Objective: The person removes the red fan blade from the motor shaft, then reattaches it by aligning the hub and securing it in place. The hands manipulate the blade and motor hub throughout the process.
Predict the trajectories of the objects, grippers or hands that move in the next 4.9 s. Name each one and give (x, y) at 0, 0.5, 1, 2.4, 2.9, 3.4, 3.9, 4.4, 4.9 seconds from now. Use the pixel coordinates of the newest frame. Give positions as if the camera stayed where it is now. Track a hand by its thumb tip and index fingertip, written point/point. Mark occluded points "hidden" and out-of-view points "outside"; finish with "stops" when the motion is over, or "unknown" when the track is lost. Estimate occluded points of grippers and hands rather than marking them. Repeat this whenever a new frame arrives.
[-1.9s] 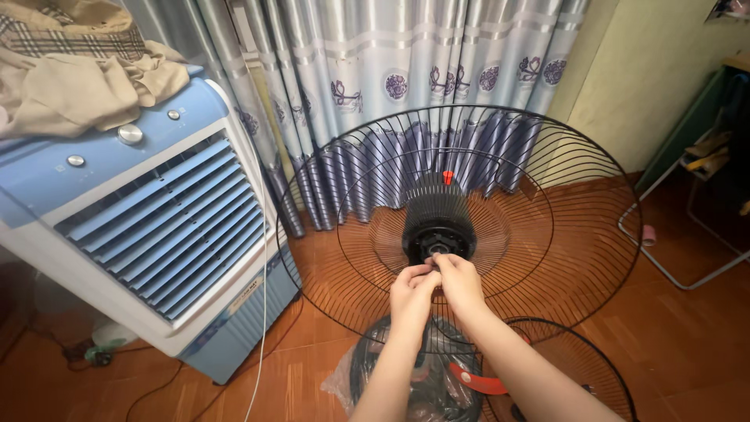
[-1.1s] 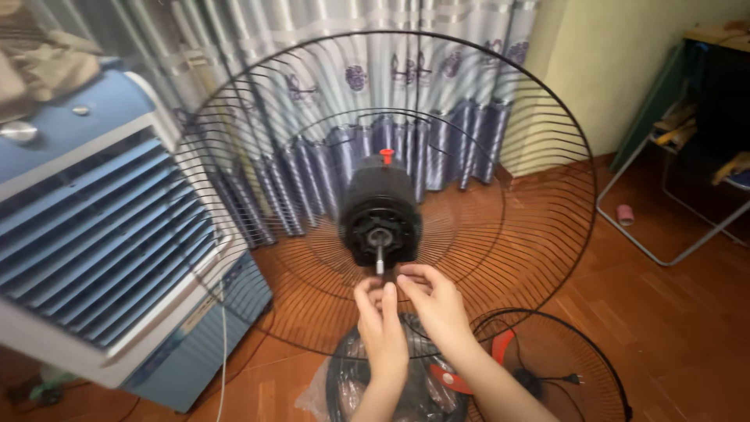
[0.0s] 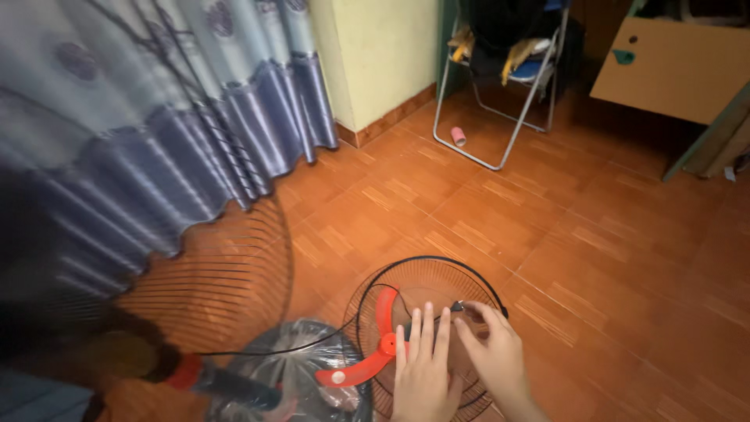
red three-blade fan propeller: (390, 345) (390, 345) (390, 345) (383, 325) (397, 321) (399, 352) (404, 353) (425, 333) (438, 312)
small black blade cap nut: (457, 307) hidden hidden (404, 369) stops
black power cord with plug: (377, 287) (377, 287) (377, 287) (413, 339) (419, 361) (427, 361) (381, 389) stops
left hand: (455, 375)/(440, 311) (420, 372)/(409, 330) (412, 367)/(405, 324) (395, 356)/(394, 322) (408, 345)/(397, 310) (394, 370)/(395, 335) (401, 374)/(397, 338) (400, 354)/(390, 323) (445, 353)/(415, 330)
right hand: (460, 322)/(469, 305) (425, 366)/(436, 338) (420, 377)/(433, 342) (436, 346)/(445, 354) (460, 347)/(461, 360) (465, 357)/(468, 373) (470, 340)/(472, 341) (496, 330)/(505, 332) (525, 321)/(532, 322)

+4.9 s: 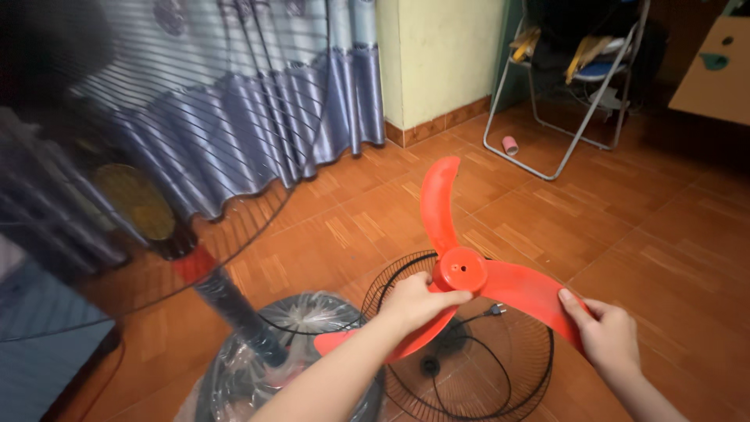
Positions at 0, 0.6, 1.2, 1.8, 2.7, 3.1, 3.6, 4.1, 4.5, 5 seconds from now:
red three-blade fan propeller: (462, 272) (475, 213) (373, 71) outside outside outside (55, 101) (83, 109) (98, 111) (93, 114)
left hand: (465, 298)/(434, 285) (475, 220)/(455, 225) (360, 57)/(343, 93) outside outside outside outside/(47, 113) outside/(43, 104) (25, 132)/(65, 111) (80, 147)/(130, 133)
right hand: (565, 295)/(574, 305) (587, 235)/(594, 251) (365, 149)/(424, 15) outside outside/(45, 16) outside/(58, 36) (69, 163)/(172, 86) (114, 173)/(219, 118) (128, 175)/(224, 109) (110, 173)/(168, 77)

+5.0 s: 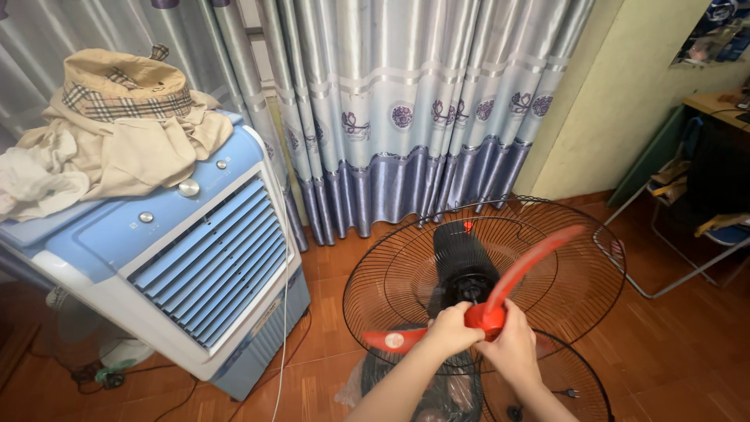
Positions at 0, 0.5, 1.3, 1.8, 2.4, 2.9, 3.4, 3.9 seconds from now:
red three-blade fan propeller: (485, 320) (480, 314) (483, 327) (478, 337) (484, 326) (481, 326) (484, 328) (489, 325)
left hand: (481, 336)/(470, 307) (483, 332)/(472, 302) (476, 337)/(473, 312) (475, 354)/(470, 326) (485, 345)/(477, 315) (477, 339)/(472, 313) (481, 348)/(475, 314) (494, 348)/(479, 311)
right hand: (474, 337)/(506, 298) (473, 335)/(494, 289) (480, 348)/(493, 308) (475, 356)/(487, 320) (486, 348)/(494, 308) (476, 348)/(484, 302) (481, 350)/(486, 309) (487, 348)/(485, 307)

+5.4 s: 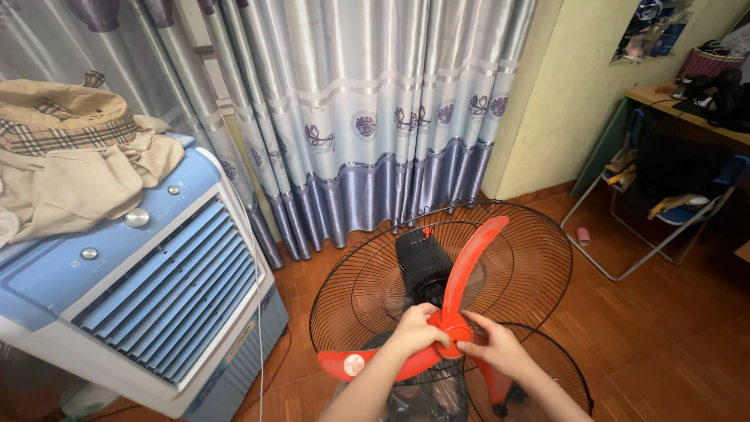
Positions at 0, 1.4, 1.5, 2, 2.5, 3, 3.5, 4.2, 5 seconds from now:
right hand: (460, 346)/(461, 312) (459, 350)/(456, 315) (458, 350)/(454, 315) (461, 355)/(458, 312) (458, 355)/(450, 312) (456, 351)/(450, 307) (454, 352)/(445, 305) (452, 348)/(443, 310) (453, 339)/(443, 301)

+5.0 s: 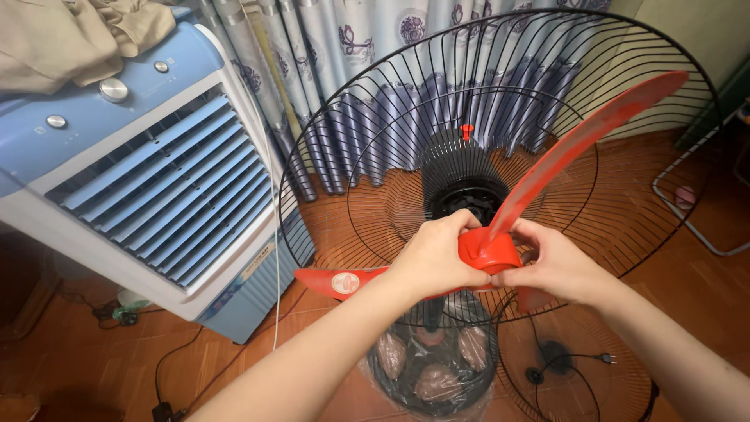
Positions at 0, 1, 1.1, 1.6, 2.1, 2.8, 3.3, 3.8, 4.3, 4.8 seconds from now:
red three-blade fan propeller: (489, 253) (482, 245) (481, 246) (481, 245) (478, 243) (478, 246) (482, 261) (493, 283) (496, 271) (488, 265)
left hand: (490, 283)/(477, 238) (479, 271)/(474, 211) (476, 270)/(473, 210) (472, 267)/(465, 217) (473, 263)/(462, 216) (470, 275)/(469, 210) (476, 295)/(475, 231) (487, 316)/(480, 253) (489, 299)/(496, 249) (474, 295)/(473, 245)
right hand: (494, 280)/(487, 231) (488, 271)/(502, 225) (486, 272)/(499, 217) (485, 268)/(505, 213) (486, 262)/(499, 212) (483, 266)/(501, 217) (479, 286)/(492, 241) (494, 307)/(497, 247) (493, 299)/(504, 253) (484, 291)/(501, 260)

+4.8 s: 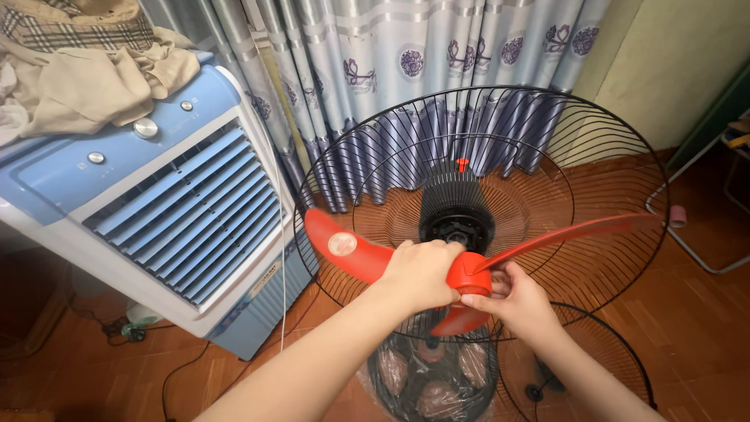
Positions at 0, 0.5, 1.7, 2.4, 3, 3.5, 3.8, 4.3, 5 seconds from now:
red three-blade fan propeller: (470, 274) (465, 278) (459, 273) (465, 264) (457, 260) (467, 263) stops
left hand: (456, 300)/(456, 257) (449, 297)/(451, 271) (440, 294)/(463, 254) (447, 281)/(455, 244) (442, 278)/(447, 240) (451, 268)/(465, 244) (450, 280)/(446, 272) (450, 272)/(415, 261) (455, 278)/(458, 238)
right hand: (467, 298)/(484, 271) (456, 300)/(484, 275) (454, 297)/(466, 258) (463, 285)/(494, 241) (457, 279)/(481, 238) (459, 282)/(465, 265) (459, 283)/(458, 273) (470, 291)/(490, 300) (460, 279)/(481, 232)

